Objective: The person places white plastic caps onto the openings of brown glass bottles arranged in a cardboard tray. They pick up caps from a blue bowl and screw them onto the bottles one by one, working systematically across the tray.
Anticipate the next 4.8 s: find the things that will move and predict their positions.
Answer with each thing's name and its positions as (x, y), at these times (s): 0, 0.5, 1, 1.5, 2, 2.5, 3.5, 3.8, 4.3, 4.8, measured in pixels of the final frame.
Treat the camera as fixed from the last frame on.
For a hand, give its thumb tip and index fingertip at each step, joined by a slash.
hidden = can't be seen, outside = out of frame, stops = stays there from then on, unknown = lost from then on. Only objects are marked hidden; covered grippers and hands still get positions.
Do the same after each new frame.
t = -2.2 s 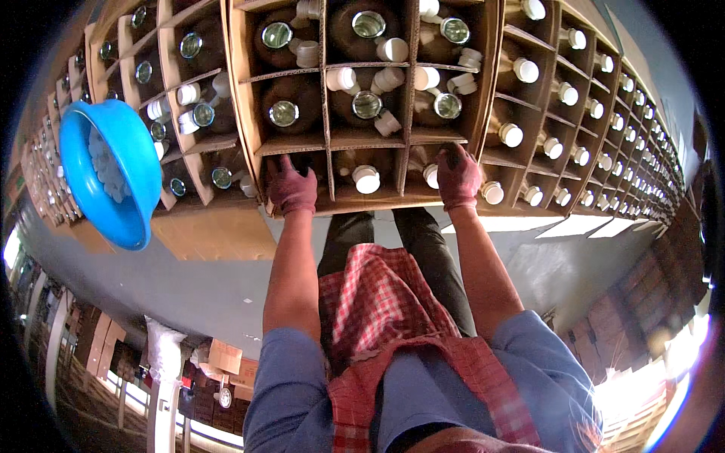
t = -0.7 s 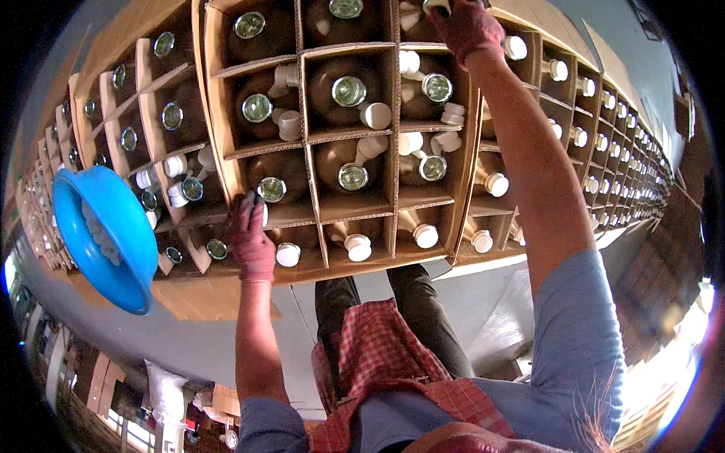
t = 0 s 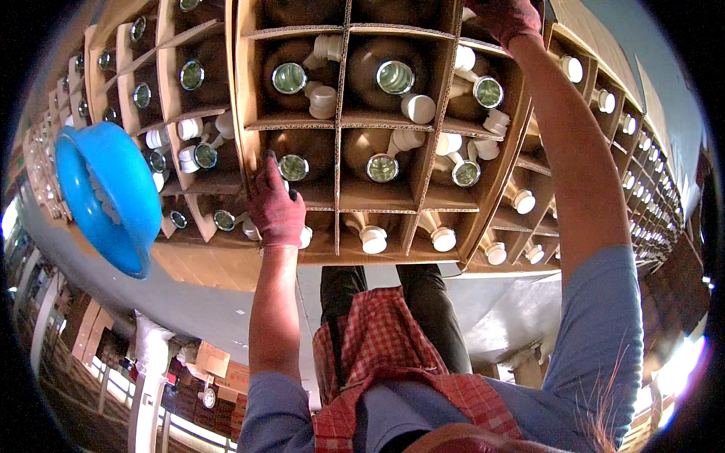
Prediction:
white plastic cap: (287, 169) (297, 154) hidden hidden hidden hidden hidden hidden hidden (294, 154)
white plastic cap: (463, 58) (463, 58) (473, 56) (423, 0) outside outside stops
white plastic cap: (496, 121) (496, 121) (496, 121) (496, 121) (496, 121) (496, 121) (496, 121) (493, 122) (500, 118) (458, 83)
left hand: (299, 194)/(272, 163) (310, 151)/(297, 136) (312, 134)/(288, 124) (314, 141)/(294, 134) (318, 147)/(297, 136) (314, 143)/(294, 133) (313, 138)/(290, 124) (311, 138)/(290, 130) (304, 134)/(283, 124) (313, 142)/(292, 126)
right hand: (467, 3)/outside (487, 14)/outside (462, 63)/(484, 46) (445, 11)/outside outside (424, 62)/(434, 48) (367, 65)/(389, 50) (494, 109)/(502, 92) (496, 128)/(506, 103) (460, 64)/(469, 60)

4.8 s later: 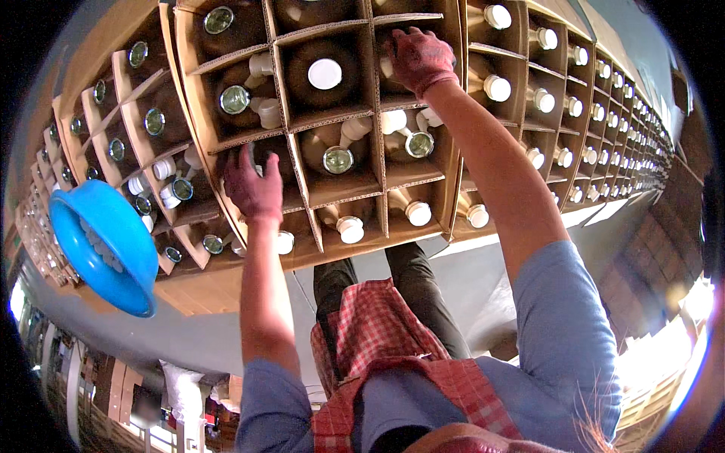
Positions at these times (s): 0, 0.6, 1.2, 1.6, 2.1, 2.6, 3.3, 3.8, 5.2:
white plastic cap: (389, 63) (421, 60) stops
white plastic cap: (356, 128) (353, 128) (301, 82) (263, 51) (216, 18) stops
white plastic cap: (393, 121) (394, 120) (380, 162) (335, 162) stops
white plastic cap: (270, 113) (270, 113) (270, 113) (270, 113) (270, 113) (246, 117) (248, 94) (245, 98) (240, 96)
white plastic cap: (431, 117) (431, 117) (431, 117) (431, 117) (431, 117) hidden hidden (413, 137) (426, 137)
left hand: (273, 155)/(252, 146) (360, 141)/(333, 121) (237, 6)/outside (238, 5)/outside (271, 128)/(256, 104) (241, 122)/(233, 108) (221, 69)/(219, 70) (227, 68)/(223, 63) (246, 372)/(234, 362)
right hand: (387, 46)/(397, 39) (396, 134)/(412, 111) (390, 175)/(390, 144) (334, 179)/(338, 150) (306, 164)/(306, 143) (428, 122)/(432, 111) (444, 136)/(436, 116) (404, 146)/(418, 122) (343, 280)/(354, 261)

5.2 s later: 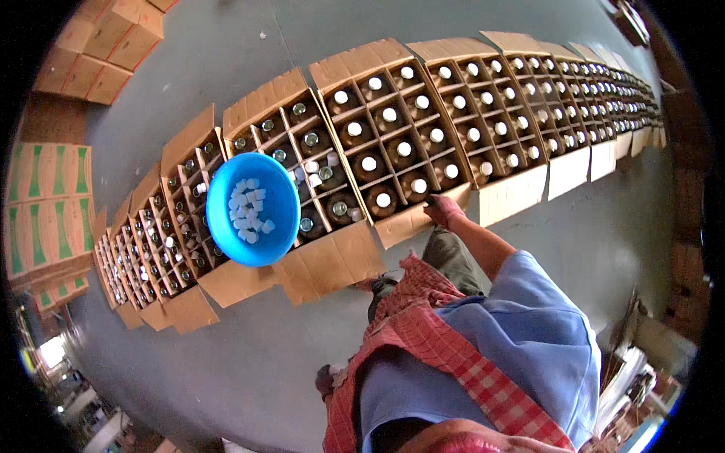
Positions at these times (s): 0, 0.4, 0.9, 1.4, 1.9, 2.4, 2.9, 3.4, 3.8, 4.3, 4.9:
blue plastic bowl: (253, 210) (253, 210) (253, 210) (231, 213) (182, 232) stops
white plastic cap: hidden hidden (259, 333) (253, 330) (242, 269) (253, 259) (264, 250) (276, 240) stops
white plastic cap: hidden hidden hidden hidden (301, 181) (323, 183) (306, 224) stops
white plastic cap: hidden hidden hidden hidden (259, 217) (259, 217) (259, 217) (269, 225) stops
white plastic cap: hidden hidden hidden hidden (288, 198) (288, 198) (288, 198) (288, 198) (288, 198) (285, 180) (283, 166)
left hand: (342, 367)/(332, 358) (296, 361)/(287, 352) (265, 341)/(257, 328) (255, 340)/(252, 326) (247, 278)/(246, 263) (293, 253)/(290, 239) (295, 246)/(288, 237) (268, 231)/(263, 215) (268, 231)/(263, 222) (269, 229)/(269, 229) (271, 233)/(265, 222)
right hand: (421, 211)/(425, 205) (370, 247)/(375, 237) (338, 222)/(348, 217) (270, 225)/(276, 215) (259, 220)/(260, 207) (333, 191)/(329, 177) (314, 236)/(312, 222) (314, 243)/(312, 232) (305, 234)/(303, 220) (282, 189)/(286, 171) (283, 165)/(283, 149)

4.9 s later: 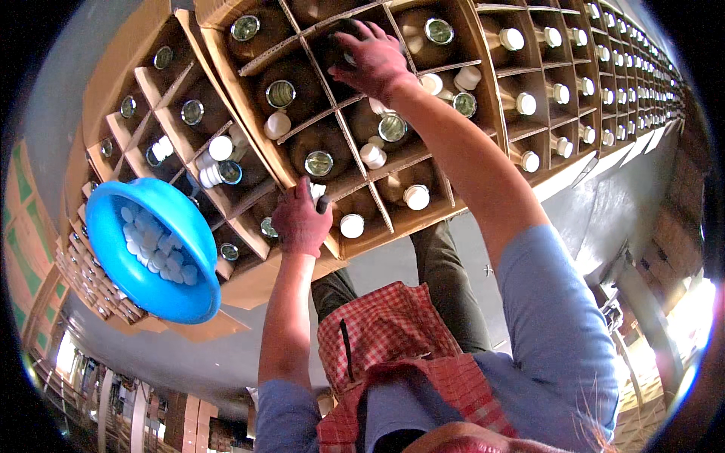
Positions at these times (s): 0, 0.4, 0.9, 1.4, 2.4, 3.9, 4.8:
white plastic cap: (316, 193) (325, 161) (321, 162) stops
white plastic cap: (365, 72) (361, 50) stops
white plastic cap: (431, 84) (431, 84) (434, 28) hidden hidden (440, 27) (440, 27)
white plastic cap: (384, 101) (384, 101) (384, 101) (383, 103) (245, 22) (239, 25) (239, 25)
white plastic cap: (403, 94) (403, 94) (403, 94) (403, 94) (403, 94) (394, 75) (347, 14)
left hand: (325, 203)/(309, 183) (342, 175)/(317, 147) (333, 166)/(307, 139) (395, 117)/(356, 86) (256, 21)/(235, 17) (301, 93)/(284, 80) (305, 89)/(289, 78)
right hand: (343, 68)/(342, 35) (429, 98)/(439, 77) (427, 41)/(441, 25) (409, 37)/(408, 13) (416, 57)/(416, 26) (392, 87)/(409, 69) outside

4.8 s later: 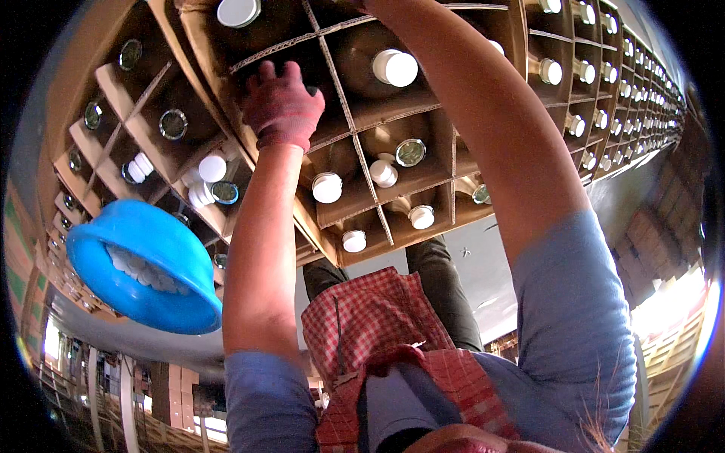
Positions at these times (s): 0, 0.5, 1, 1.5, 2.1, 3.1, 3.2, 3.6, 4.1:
white plastic cap: (385, 18) outside stops
white plastic cap: (488, 103) (488, 103) (478, 97) (483, 114) (490, 138) stops
white plastic cap: (383, 173) (383, 173) (379, 174) (387, 175) hidden (412, 156) stops
left hand: (310, 90)/(291, 75) (291, 87)/(272, 70) (380, 177)/(368, 159) (386, 186)/(369, 167) (395, 116)/(379, 110) (271, 284)/(257, 274) (211, 298)/(190, 292) (175, 234)/(170, 223) (327, 249)/(297, 190)
right hand: outside (498, 110)/(498, 93) (491, 101)/(488, 85) (453, 110)/(464, 94) (486, 171)/(493, 159) (480, 186)/(484, 170) (482, 180)/(492, 165) (476, 151)/(481, 144) (384, 267)/(379, 229)

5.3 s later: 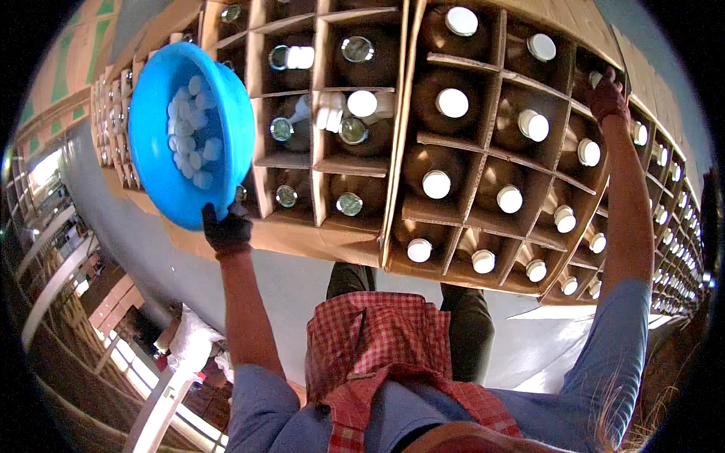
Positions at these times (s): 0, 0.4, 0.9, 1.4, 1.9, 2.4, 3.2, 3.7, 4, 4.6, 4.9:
blue plastic bowl: (190, 136) (174, 118) (174, 118) (174, 118) (174, 118) (174, 118) (152, 113) (152, 101) stops
white plastic cap: (325, 118) (325, 118) (304, 160) (307, 172) (310, 182) (312, 191) (290, 191) stops
white plastic cap: (361, 103) (361, 103) (364, 137) (362, 205) hidden hidden hidden hidden (351, 205) hidden hidden
white plastic cap: hidden hidden (235, 169) (235, 169) (235, 169) (235, 169) (235, 169) (240, 175) (244, 179) (252, 187) (265, 183)
white plastic cap: hidden hidden (255, 144) (255, 144) (255, 144) (255, 144) (255, 144) (251, 137) (286, 116) (242, 45) outside
left hand: (204, 206)/(226, 185) (312, 152)/(308, 126) (321, 169)/(311, 137) (328, 191)/(313, 171) (331, 173)/(320, 161) (326, 199)/(318, 160) (168, 143)/(144, 139) (230, 178)/(235, 170) (245, 160)/(246, 154) (245, 193)/(245, 176) (262, 192)/(261, 169)
right hand: (583, 79)/(611, 67) (406, 108)/(424, 83) (368, 149)/(396, 122) (364, 214)/(378, 192) (378, 208)/(382, 184) (373, 207)/(377, 184) (249, 147)/(255, 132) (249, 136)/(255, 117) (299, 117)/(294, 84) (253, 47)/(251, 19) outside

